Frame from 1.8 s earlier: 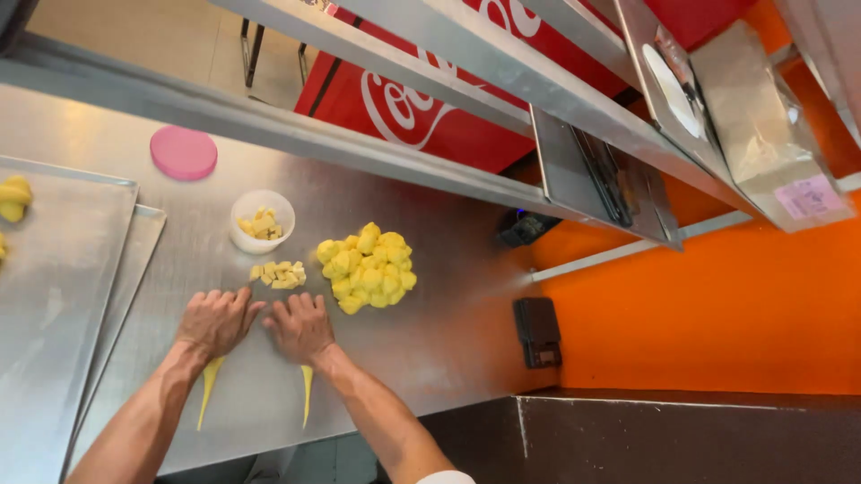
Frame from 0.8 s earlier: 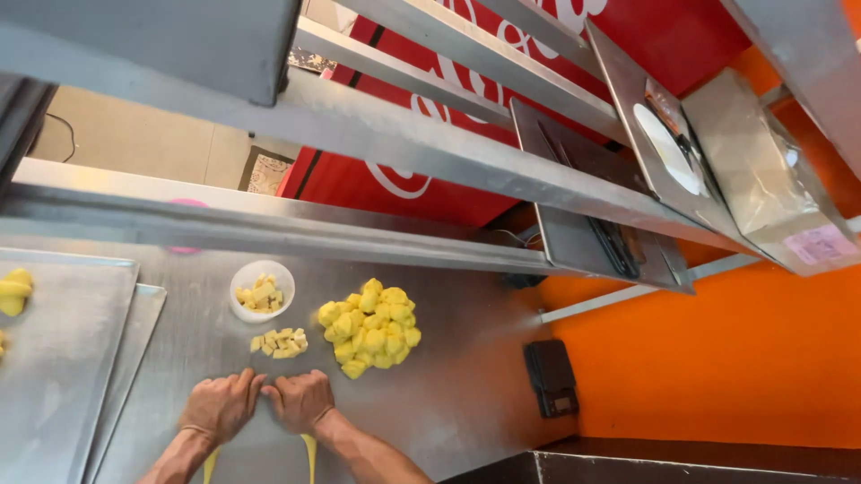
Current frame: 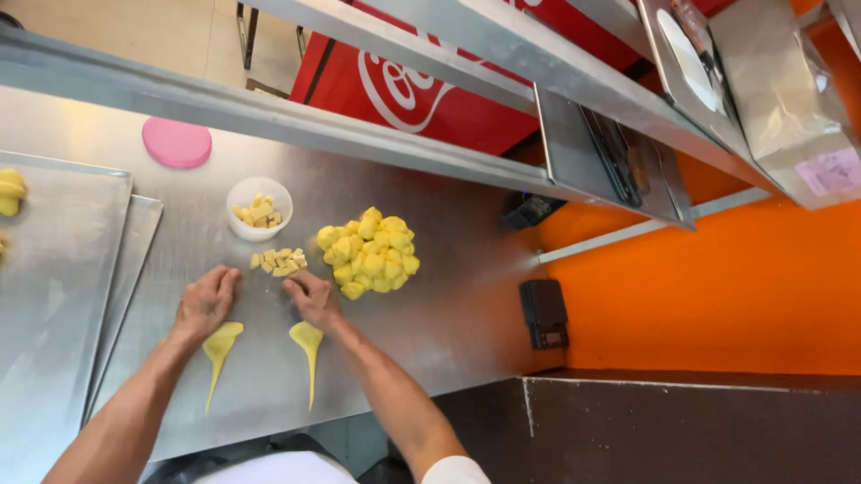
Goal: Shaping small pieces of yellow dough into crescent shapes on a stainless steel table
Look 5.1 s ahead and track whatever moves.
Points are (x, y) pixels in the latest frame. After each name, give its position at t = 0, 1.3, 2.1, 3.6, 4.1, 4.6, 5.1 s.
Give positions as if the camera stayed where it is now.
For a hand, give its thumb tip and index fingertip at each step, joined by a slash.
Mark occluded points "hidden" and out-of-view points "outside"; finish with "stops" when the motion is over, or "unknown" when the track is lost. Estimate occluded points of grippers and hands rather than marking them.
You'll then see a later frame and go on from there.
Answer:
yellow dough piece: (219, 348) (211, 397) (277, 398) (294, 398) stops
yellow dough piece: (308, 346) (314, 399) (305, 394) (313, 392) stops
yellow dough piece: hidden hidden hidden (370, 267) (225, 377) hidden hidden
yellow dough piece: hidden hidden hidden (401, 274) (393, 367) (386, 378) (377, 391)
left hand: (240, 286)/(232, 287) (211, 405)/(206, 386) (281, 410)/(272, 382) (368, 295)/(376, 281) (236, 392)/(233, 365) (257, 341)/(226, 357) (242, 381)/(221, 353)
right hand: (287, 292)/(292, 292) (315, 415)/(324, 398) (303, 394)/(312, 373) (402, 279)/(402, 272) (388, 373)/(393, 365) (372, 333)/(393, 354) (367, 376)/(393, 350)

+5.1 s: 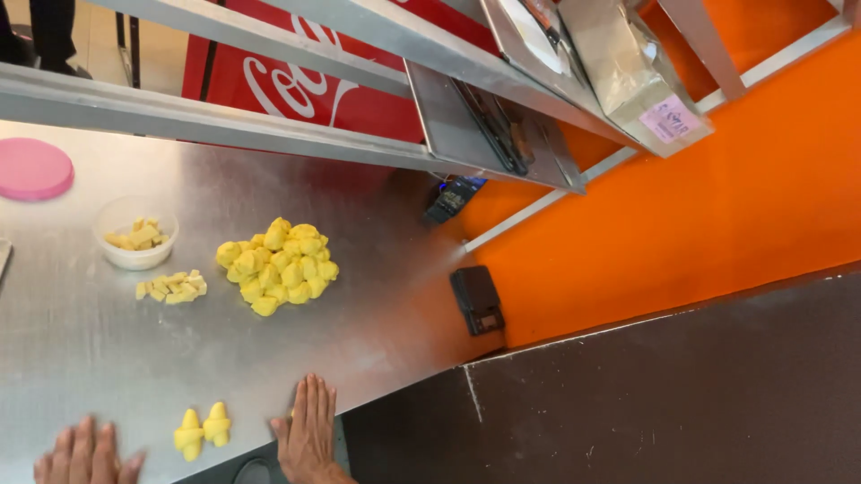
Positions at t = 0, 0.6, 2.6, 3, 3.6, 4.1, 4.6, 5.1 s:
yellow dough piece: hidden hidden (111, 449) (94, 448) (68, 446) (105, 420) (108, 424) (102, 432)
yellow dough piece: (293, 413) (296, 393) (313, 373) (349, 347) (317, 357) (269, 380) (265, 382) (261, 397)
left hand: (136, 437)/(104, 410) (144, 363)/(107, 325) (100, 441)/(99, 395) unknown
right hand: (280, 399)/(307, 366) (283, 400)/(311, 365) (322, 363)/(330, 340) (360, 313)/(361, 300) (324, 368)/(318, 341) (269, 360)/(264, 342) (264, 355)/(260, 356) (203, 350)/(201, 326)

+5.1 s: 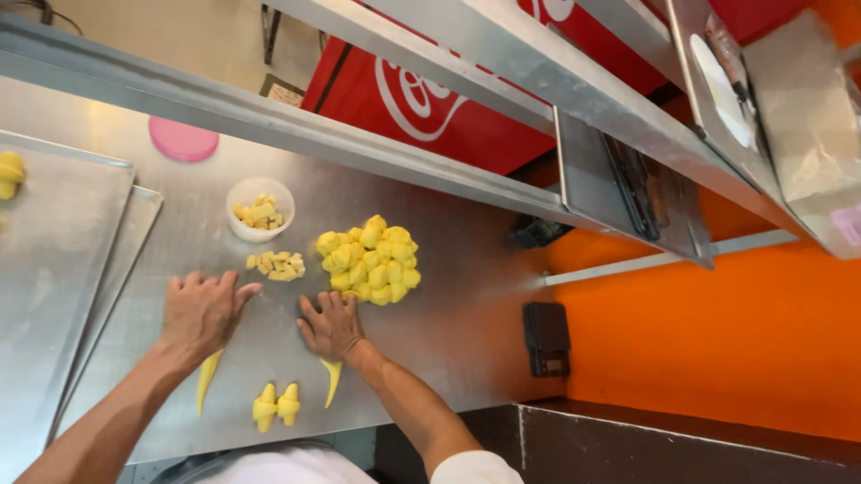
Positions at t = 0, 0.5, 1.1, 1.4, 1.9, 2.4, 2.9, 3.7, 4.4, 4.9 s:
yellow dough piece: (209, 368) (212, 371) (219, 350) (215, 370) (214, 357) (224, 341) (210, 344) (216, 352) stops
yellow dough piece: (332, 372) (337, 369) (339, 341) (337, 352) (337, 349) (338, 355) stops
left hand: (256, 295)/(230, 290) (268, 321)/(253, 288) (218, 386)/(193, 380) (203, 394)/(198, 390) (211, 451)/(203, 410) (214, 454)/(217, 418) (205, 385)/(202, 390) (210, 357)/(207, 354) (209, 354)/(205, 355) (197, 373)/(207, 353)
right hand: (299, 319)/(302, 297) (298, 322)/(296, 301) (332, 389)/(348, 399) (332, 403)/(340, 405) (322, 421)/(351, 420) (236, 366)/(208, 353) (220, 374)/(198, 361) (226, 365)/(216, 354) (228, 360)/(223, 360) (292, 296)/(290, 290)

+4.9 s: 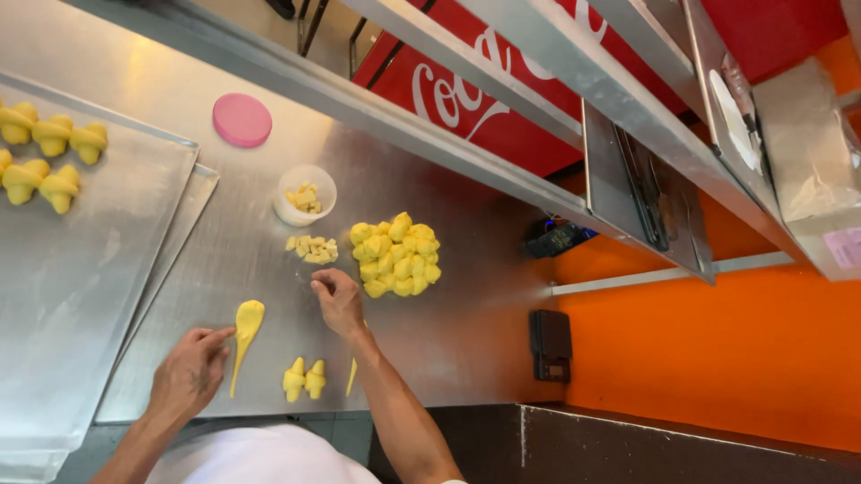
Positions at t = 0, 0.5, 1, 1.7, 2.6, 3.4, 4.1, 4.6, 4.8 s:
yellow dough piece: (248, 327) (241, 323) (250, 329) (244, 333) (251, 344) (250, 351) (243, 361) (253, 341) (248, 359)
yellow dough piece: (352, 372) (352, 372) (358, 342) (351, 341) (358, 359) (360, 360) (352, 359) (356, 342) (356, 342)
small pale cheese cube: hidden (288, 250) (255, 305) hidden hidden hidden hidden hidden hidden
small pale cheese cube: hidden (294, 250) (367, 322) hidden hidden hidden hidden hidden hidden
left hand: (222, 349)/(232, 332) (278, 256)/(283, 246) (246, 302)/(260, 300) (246, 320)/(255, 304) (300, 286)/(285, 289) (300, 291)/(283, 298) (297, 297)/(280, 302) (244, 349)/(256, 330) (236, 363)/(239, 361)
right hand: (315, 283)/(313, 279) (292, 250)/(297, 251) (367, 320)/(368, 316) (358, 334)/(358, 310) (340, 301)/(346, 302) (335, 300)/(349, 311) (342, 299)/(348, 307) (394, 389)/(383, 393) (394, 388)/(380, 391)

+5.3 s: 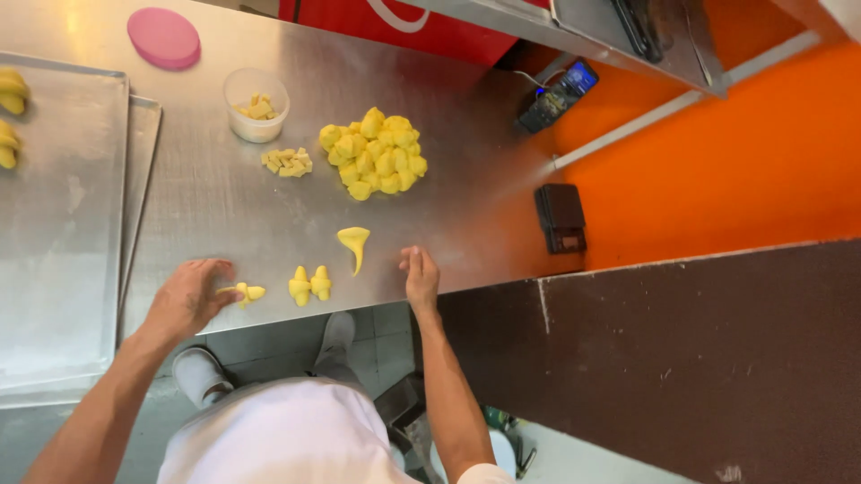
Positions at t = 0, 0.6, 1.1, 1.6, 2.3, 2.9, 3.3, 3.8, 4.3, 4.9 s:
yellow dough piece: (245, 292) (276, 293) (282, 280) (281, 284) (281, 284) (281, 284) (281, 284) (281, 284) (281, 284) (271, 285)
yellow dough piece: (354, 242) (354, 242) (354, 242) (345, 242) (353, 241) (355, 247) (358, 258) (374, 286) (372, 290) (346, 282)
left hand: (240, 303)/(232, 283) (284, 303)/(271, 275) (294, 286)/(285, 269) (361, 261)/(361, 255) (365, 303)/(372, 282) (369, 323)/(371, 291) (372, 323)/(374, 311) (361, 337)/(355, 334) (262, 330)/(266, 316) (281, 304)/(271, 271)
right hand: (417, 250)/(403, 255) (412, 233)/(406, 242) (395, 215)/(391, 225) (316, 199)/(334, 207) (346, 212)/(350, 214) (360, 237)/(362, 221) (371, 261)/(367, 247) (387, 298)/(386, 281) (360, 301)/(378, 277) (339, 286)/(351, 277)

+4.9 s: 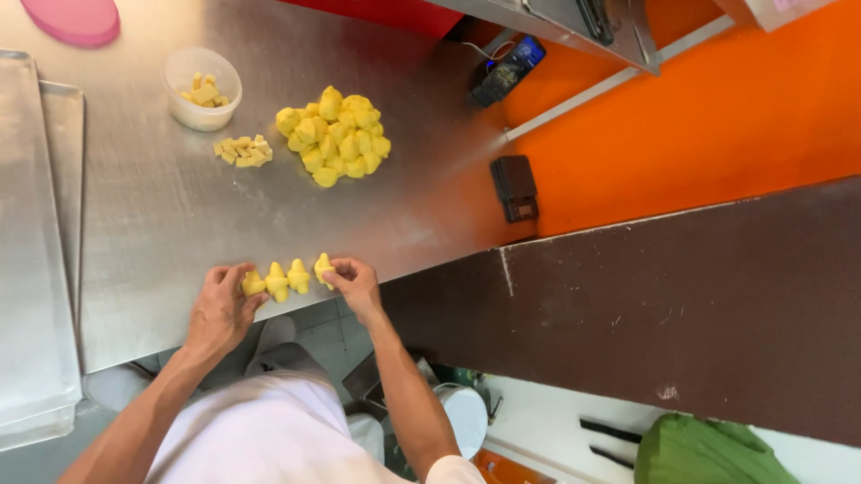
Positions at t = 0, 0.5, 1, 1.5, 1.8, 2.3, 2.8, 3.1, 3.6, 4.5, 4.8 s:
yellow dough piece: (277, 281) (277, 281) (280, 270) (69, 267) outside outside hidden hidden hidden hidden hidden
yellow dough piece: (299, 277) (299, 277) (302, 273) (107, 273) outside outside hidden hidden hidden hidden hidden
yellow dough piece: (253, 282) (264, 287) (259, 272) (26, 263) hidden hidden hidden hidden hidden hidden hidden
yellow dough piece: (324, 270) (323, 267) (321, 269) (138, 271) outside hidden hidden hidden hidden hidden hidden
yellow dough piece: hidden hidden hidden hidden hidden hidden hidden (300, 114) (247, 223) (193, 283) hidden
yellow dough piece: hidden hidden hidden hidden hidden hidden hidden hidden (325, 143) (317, 252) hidden
left hand: (267, 300)/(252, 268) (269, 306)/(270, 273) (297, 299)/(292, 266) (90, 296)/(87, 272) outside outside (187, 204)/(170, 163) (305, 150)/(310, 118) (240, 226)/(243, 196) (219, 277)/(203, 261) (237, 239)/(215, 252)
right hand: (320, 276)/(331, 265) (318, 280)/(329, 272) (321, 295)/(312, 260) (130, 293)/(111, 256) outside outside (302, 211)/(300, 202) (344, 166)/(342, 161) (328, 139)/(332, 144) (297, 245)/(315, 241) (266, 234)/(298, 241)

